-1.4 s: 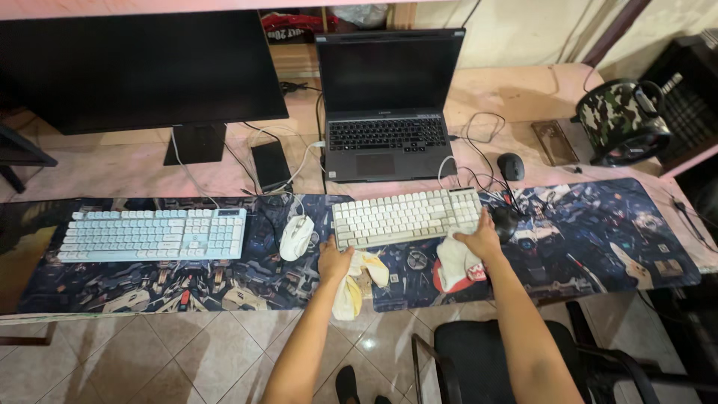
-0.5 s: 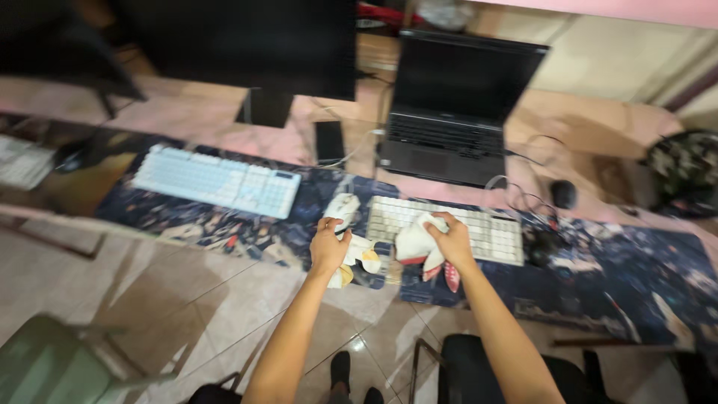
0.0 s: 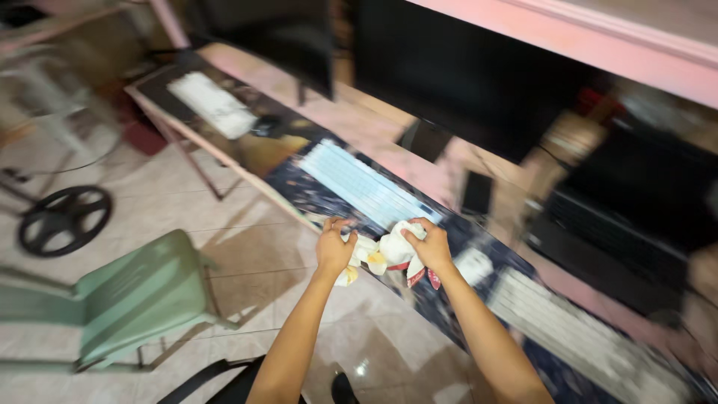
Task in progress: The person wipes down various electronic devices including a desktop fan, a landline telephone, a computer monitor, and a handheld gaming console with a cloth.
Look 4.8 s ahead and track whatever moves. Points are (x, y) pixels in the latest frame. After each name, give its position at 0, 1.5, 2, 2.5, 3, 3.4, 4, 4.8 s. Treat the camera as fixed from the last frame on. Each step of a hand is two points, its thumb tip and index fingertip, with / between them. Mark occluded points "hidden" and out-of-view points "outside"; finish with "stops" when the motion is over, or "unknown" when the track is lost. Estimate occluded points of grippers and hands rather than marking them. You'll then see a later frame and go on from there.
white and yellow cloth: (359, 258) (121, 195) (77, 152) (27, 100) outside outside outside outside
white and red cloth: (404, 249) (103, 159) (53, 114) (7, 62) outside outside outside outside
left hand: (355, 233)/(348, 223) (105, 179)/(100, 175) (60, 136)/(57, 134) (14, 82)/(11, 81) outside outside outside outside
right hand: (404, 232)/(410, 224) (144, 162)/(150, 154) (97, 123)/(103, 119) (46, 80)/(51, 78) outside outside outside outside

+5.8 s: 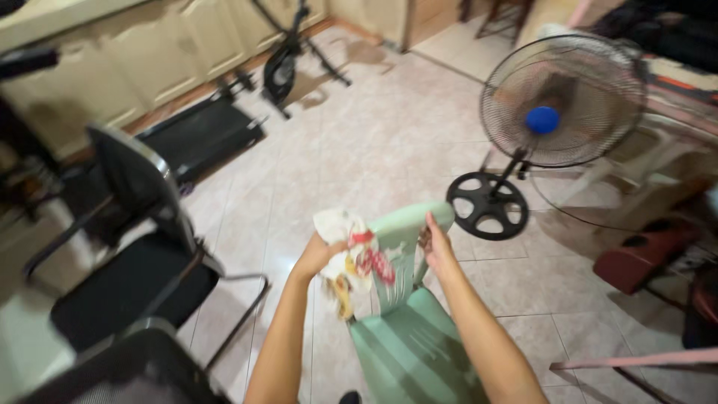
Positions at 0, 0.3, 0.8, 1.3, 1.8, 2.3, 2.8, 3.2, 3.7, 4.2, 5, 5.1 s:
white and yellow cloth: (341, 283) (337, 274) (373, 255) (450, 249) (453, 204) (454, 200) (442, 206) (466, 218) (577, 286) (570, 273) (484, 192) (465, 178)
white and red cloth: (350, 238) (367, 235) (399, 217) (474, 204) (480, 177) (496, 190) (480, 188) (492, 191) (602, 257) (588, 242) (493, 153) (466, 139)
green plastic chair: (402, 297) (396, 295) (420, 291) (474, 278) (464, 285) (483, 292) (480, 281) (496, 275) (555, 284) (571, 285) (542, 298) (542, 298)
left hand: (348, 244)/(348, 222) (368, 248)/(373, 232) (403, 229)/(405, 216) (475, 213)/(473, 201) (478, 178)/(486, 173) (495, 188)/(505, 192) (472, 181)/(482, 180) (476, 199)/(482, 196) (591, 272)/(584, 256) (581, 255)/(580, 236) (487, 164)/(489, 156) (463, 149)/(463, 142)
right hand: (430, 212)/(424, 218) (442, 222)/(431, 224) (451, 208)/(453, 204) (494, 205)/(485, 197) (493, 195)/(478, 196) (467, 247)/(489, 228) (455, 283)/(481, 265) (540, 296)/(556, 272) (703, 334)/(702, 313) (669, 316)/(701, 305) (625, 177)/(625, 179) (618, 158)/(622, 161)

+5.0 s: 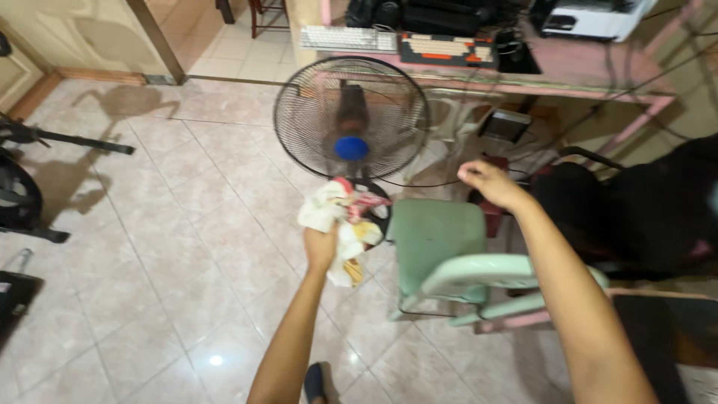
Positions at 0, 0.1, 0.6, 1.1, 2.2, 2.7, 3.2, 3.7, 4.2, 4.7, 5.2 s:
white and yellow cloth: (350, 254) (323, 241) (283, 182) (282, 170) (200, 179) (268, 206) (417, 264) (430, 277) (426, 269) (414, 227) (408, 185)
white and red cloth: (335, 205) (301, 197) (260, 146) (268, 145) (186, 154) (246, 184) (403, 242) (404, 250) (393, 249) (386, 207) (419, 157)
green plastic chair: (454, 269) (454, 269) (454, 269) (454, 269) (454, 269) (454, 269) (475, 270) (466, 261) (437, 237) (446, 220) (439, 237)
black pedestal fan with blue hub: (352, 145) (352, 145) (352, 145) (348, 147) (265, 154) stops
left hand: (337, 221)/(334, 210) (303, 211)/(300, 201) (265, 152)/(263, 151) (278, 154)/(281, 154) (201, 163)/(206, 161) (245, 186)/(246, 182) (430, 257)/(443, 225) (444, 275)/(442, 250) (439, 260)/(426, 236) (432, 219)/(426, 195) (424, 172)/(420, 159)
right hand: (461, 177)/(460, 172) (446, 157)/(449, 152) (437, 134)/(437, 147) (438, 133)/(429, 135) (364, 154)/(361, 153) (395, 163)/(410, 159) (590, 233)/(613, 227) (611, 247)/(592, 247) (569, 202)/(558, 202) (568, 190)/(556, 188) (547, 161)/(544, 160)

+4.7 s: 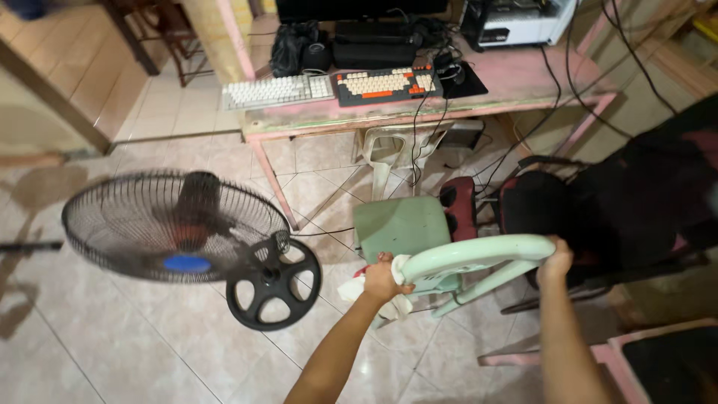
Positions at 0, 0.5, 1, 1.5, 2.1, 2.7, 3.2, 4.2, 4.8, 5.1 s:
white and yellow cloth: (395, 303) (384, 257) (384, 180) (360, 129) (379, 86) (452, 8) outside outside outside outside
white and red cloth: (358, 283) (386, 213) (364, 124) (381, 79) (390, 35) outside outside outside outside outside
green plastic chair: (426, 252) (423, 271) (423, 271) (423, 271) (423, 271) hidden hidden hidden hidden hidden
left hand: (414, 290)/(402, 259) (395, 232)/(387, 214) (369, 113)/(371, 113) (335, 62)/(345, 73) outside outside outside outside outside outside
right hand: (559, 232)/(545, 230) (530, 200)/(526, 198) (387, 133)/(395, 120) (386, 78)/(389, 73) (394, 24)/(383, 27) outside outside outside outside outside

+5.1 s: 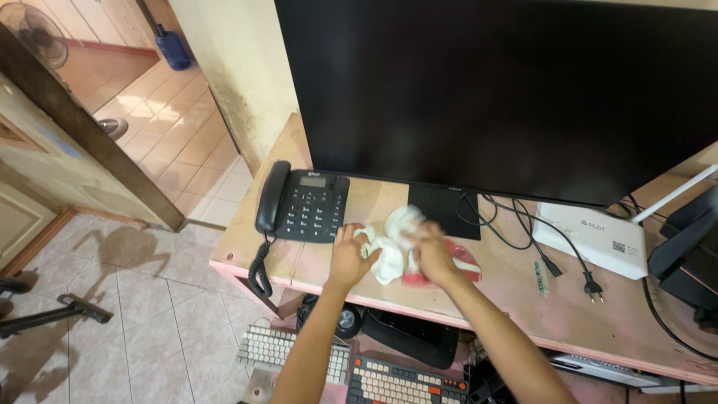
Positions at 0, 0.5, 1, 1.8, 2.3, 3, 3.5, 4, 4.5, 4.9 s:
white and yellow cloth: (381, 256) (378, 250) (377, 253) (374, 260) (403, 247) (434, 268) stops
white and red cloth: (426, 246) (426, 210) (470, 231) (507, 265) (466, 297) (373, 245) (338, 241) (296, 287) (305, 276) (303, 261)
black telephone handset: (271, 196) (271, 196) (271, 196) (271, 196) (271, 196) (280, 198) (257, 220) (248, 231) (255, 230) (261, 228)
black power cord: (527, 232) (527, 232) (527, 232) (503, 236) stops
small green circuit board: (540, 278) (540, 278) (540, 278) (584, 308) (588, 315) stops
left hand: (379, 251)/(369, 243) (371, 247)/(364, 236) (372, 250)/(366, 237) (367, 255)/(356, 249) (397, 249)/(384, 243) (292, 213)/(259, 206) (270, 233)/(259, 241) (245, 239)/(260, 239) (251, 239)/(262, 239) (254, 241)/(269, 234)
right hand: (420, 249)/(404, 235) (399, 194)/(402, 178) (454, 217)/(455, 199) (510, 267)/(498, 248) (470, 287)/(456, 268) (376, 226)/(376, 211) (339, 230)/(339, 204) (296, 293)/(277, 281) (314, 269)/(296, 270) (303, 257)/(287, 245)

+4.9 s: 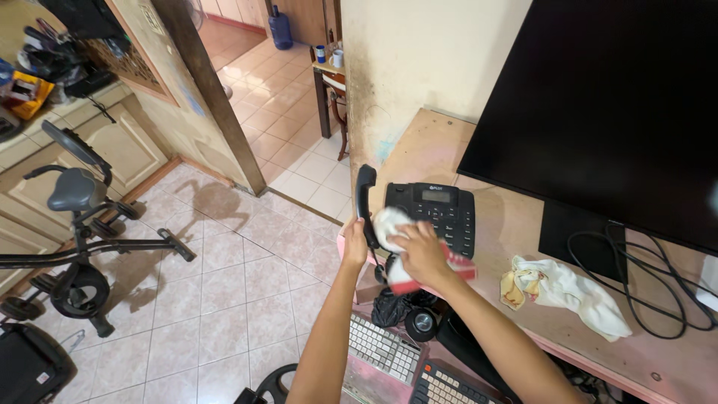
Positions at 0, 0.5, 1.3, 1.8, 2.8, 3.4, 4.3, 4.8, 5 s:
white and red cloth: (408, 250) (374, 287) (444, 245) (449, 238) (428, 261) (447, 259) (437, 256) (472, 220) (458, 246)
black telephone handset: (366, 208) (361, 219) (428, 276) (426, 267) (400, 264) (390, 242) (374, 209) stops
left hand: (358, 219)/(371, 216) (353, 239)/(374, 235) (429, 304)/(411, 275) (440, 310)/(425, 284) (385, 271)/(411, 277) (380, 262)/(382, 256) (387, 226)/(364, 217) stops
right hand: (409, 247)/(395, 231) (392, 285)/(373, 263) (439, 267)/(430, 243) (443, 236)/(452, 221) (449, 276)/(432, 261) (470, 262)/(460, 243) (446, 262)/(436, 247) (464, 221)/(459, 205) (457, 249)/(457, 236)

